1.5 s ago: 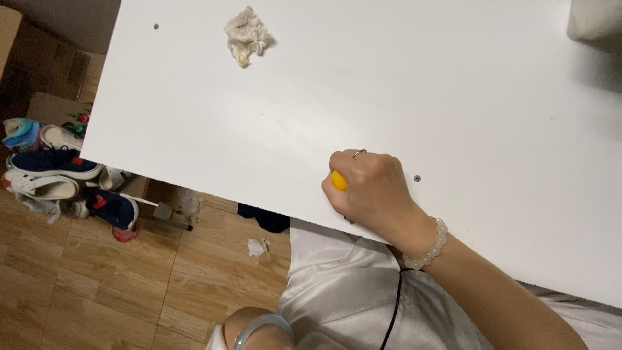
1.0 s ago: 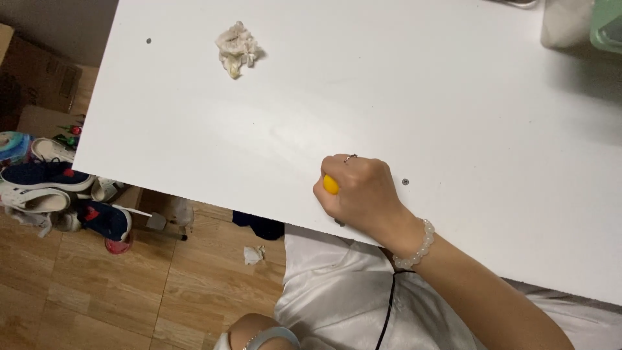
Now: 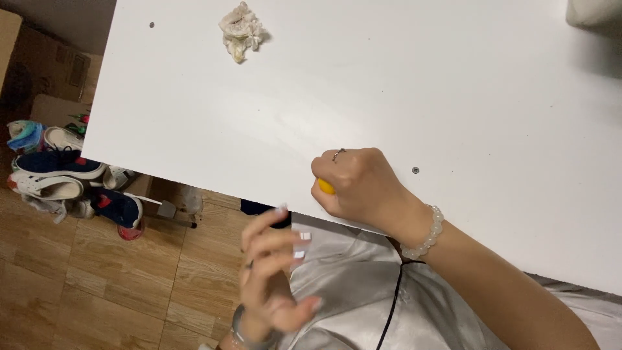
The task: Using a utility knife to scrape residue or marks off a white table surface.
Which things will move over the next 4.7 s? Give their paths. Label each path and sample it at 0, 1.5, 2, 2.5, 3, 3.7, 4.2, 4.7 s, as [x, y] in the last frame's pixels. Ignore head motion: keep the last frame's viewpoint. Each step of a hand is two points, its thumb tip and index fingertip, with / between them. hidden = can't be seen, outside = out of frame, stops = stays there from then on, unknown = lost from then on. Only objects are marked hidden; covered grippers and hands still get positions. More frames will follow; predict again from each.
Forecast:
yellow utility knife: [326, 186] [322, 177] [333, 170] [298, 171] [286, 171] [295, 173] [306, 201] [593, 245]
left hand: [322, 301]/[301, 256] [349, 222]/[306, 190] [351, 224]/[307, 191] [349, 220]/[270, 195] [348, 218]/[261, 195] [350, 221]/[269, 192] [340, 215]/[275, 191] [396, 266]/[370, 202]
right hand: [332, 174]/[341, 183] [318, 168]/[325, 174] [335, 163]/[335, 172] [301, 162]/[301, 165] [292, 163]/[296, 168] [293, 165]/[297, 170] [308, 186]/[315, 196] outside/[596, 232]

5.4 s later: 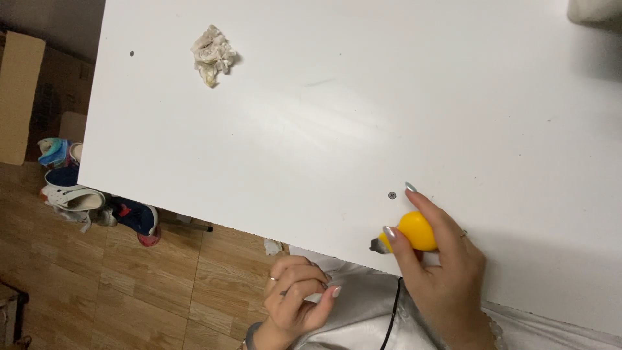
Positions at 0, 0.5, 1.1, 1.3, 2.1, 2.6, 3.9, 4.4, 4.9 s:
yellow utility knife: [408, 233] [392, 229] [399, 227] [395, 230] [407, 229] [391, 235] [467, 274] [473, 291] [478, 306]
left hand: [336, 283]/[323, 288] [364, 266]/[335, 210] [368, 266]/[339, 209] [368, 266]/[339, 209] [367, 265]/[338, 207] [366, 263]/[339, 206] [410, 300]/[397, 238] [477, 331]/[491, 305] [434, 322]/[431, 270]
right hand: [394, 230]/[409, 200] [363, 228]/[391, 203] [365, 227]/[393, 205] [366, 226]/[391, 207] [371, 222]/[395, 208] [369, 225]/[394, 210] [437, 252]/[469, 250] unknown

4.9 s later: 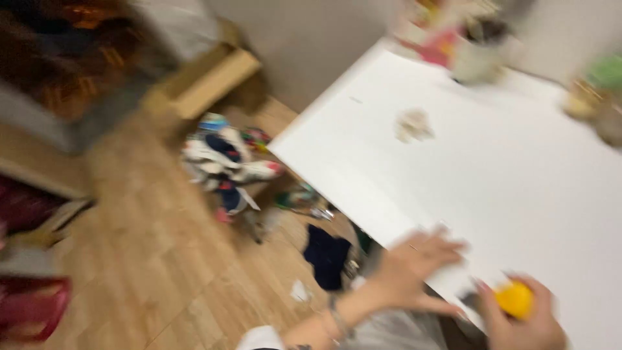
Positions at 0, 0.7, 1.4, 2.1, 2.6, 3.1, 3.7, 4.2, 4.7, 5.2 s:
yellow utility knife: [507, 298] [425, 242] [423, 242] [416, 241] [421, 227] [416, 226] [433, 216] [431, 221] [417, 230] [419, 226]
left hand: [462, 315]/[460, 261] [397, 270]/[369, 207] [398, 267]/[368, 206] [401, 265]/[370, 205] [401, 269]/[368, 207] [398, 267]/[367, 204] stops
right hand: [481, 281]/[511, 277] [391, 232]/[427, 216] [390, 232]/[420, 219] [384, 234]/[414, 216] [389, 217]/[422, 198] [382, 221]/[418, 199] [398, 206]/[437, 190] [395, 211]/[436, 195] [386, 225]/[422, 204] [387, 220]/[419, 202]

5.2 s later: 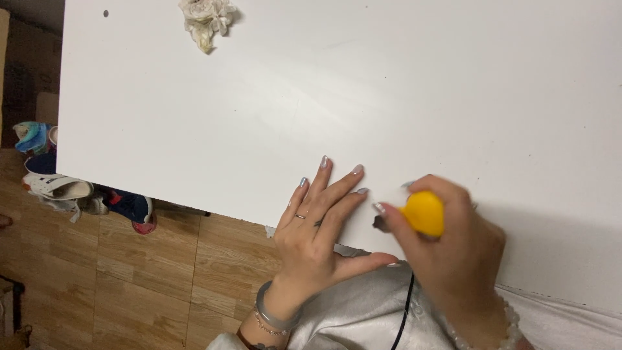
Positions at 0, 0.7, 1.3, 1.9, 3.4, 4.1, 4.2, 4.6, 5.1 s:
yellow utility knife: [418, 214] [420, 214] [405, 226] [410, 224] [453, 215] [430, 229] [435, 223] [429, 234] [435, 223]
right hand: [385, 209]/[417, 189] [387, 208]/[419, 189] [373, 215]/[407, 198] [376, 213]/[411, 197] [416, 207]/[453, 190] [395, 219]/[431, 202] [400, 214]/[434, 197] [394, 222]/[424, 212] [400, 214]/[436, 196]

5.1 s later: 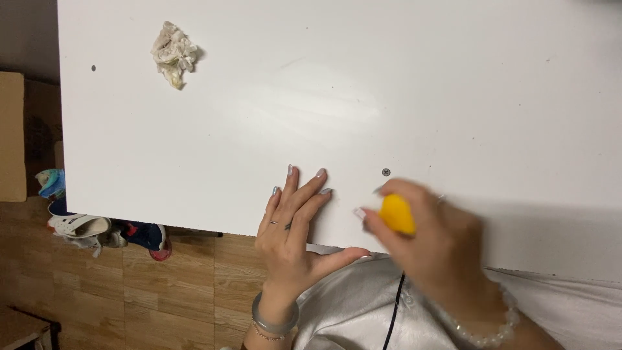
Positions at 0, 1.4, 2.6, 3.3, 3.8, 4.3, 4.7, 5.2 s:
yellow utility knife: [394, 215] [404, 205] [397, 219] [402, 220] [450, 204] [589, 231] [584, 230] [557, 221]
left hand: [371, 250]/[329, 196] [368, 253]/[327, 198] [367, 254]/[328, 196] [366, 255]/[327, 196] [367, 253]/[331, 198] [407, 292]/[398, 233] [425, 298]/[398, 218] [435, 322]/[430, 248]
right hand: [363, 210]/[389, 189] [375, 200]/[401, 183] [365, 217]/[389, 196] [369, 221]/[393, 196] [414, 201]/[445, 181] [554, 207]/[606, 204] [541, 209]/[594, 203] [514, 208]/[563, 195]

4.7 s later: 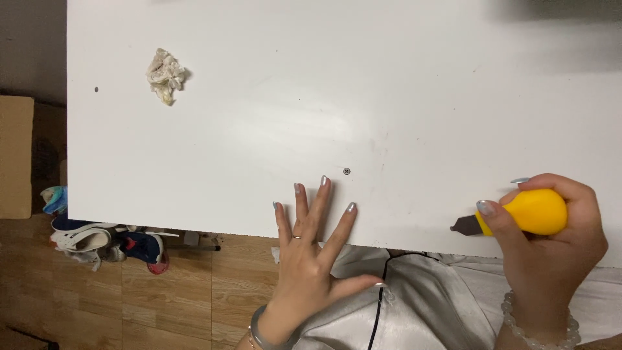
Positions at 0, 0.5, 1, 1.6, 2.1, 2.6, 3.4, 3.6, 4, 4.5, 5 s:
yellow utility knife: [519, 214] [495, 207] [391, 197] [408, 180] [368, 158] [370, 181] [363, 177] [362, 185] [360, 190] [357, 185] [362, 175]
left hand: [385, 282]/[355, 207] [392, 301]/[384, 233] [366, 251]/[341, 206] [361, 239]/[341, 208] stops
right hand: [483, 198]/[524, 189] [460, 197]/[499, 184] [360, 204]/[379, 183] [376, 189]/[395, 165] [352, 168]/[342, 146] [366, 164]/[358, 172] [351, 168]/[347, 172] [347, 174]/[346, 180] [349, 179]/[346, 182] [346, 171]/[346, 181] [350, 162]/[351, 167]

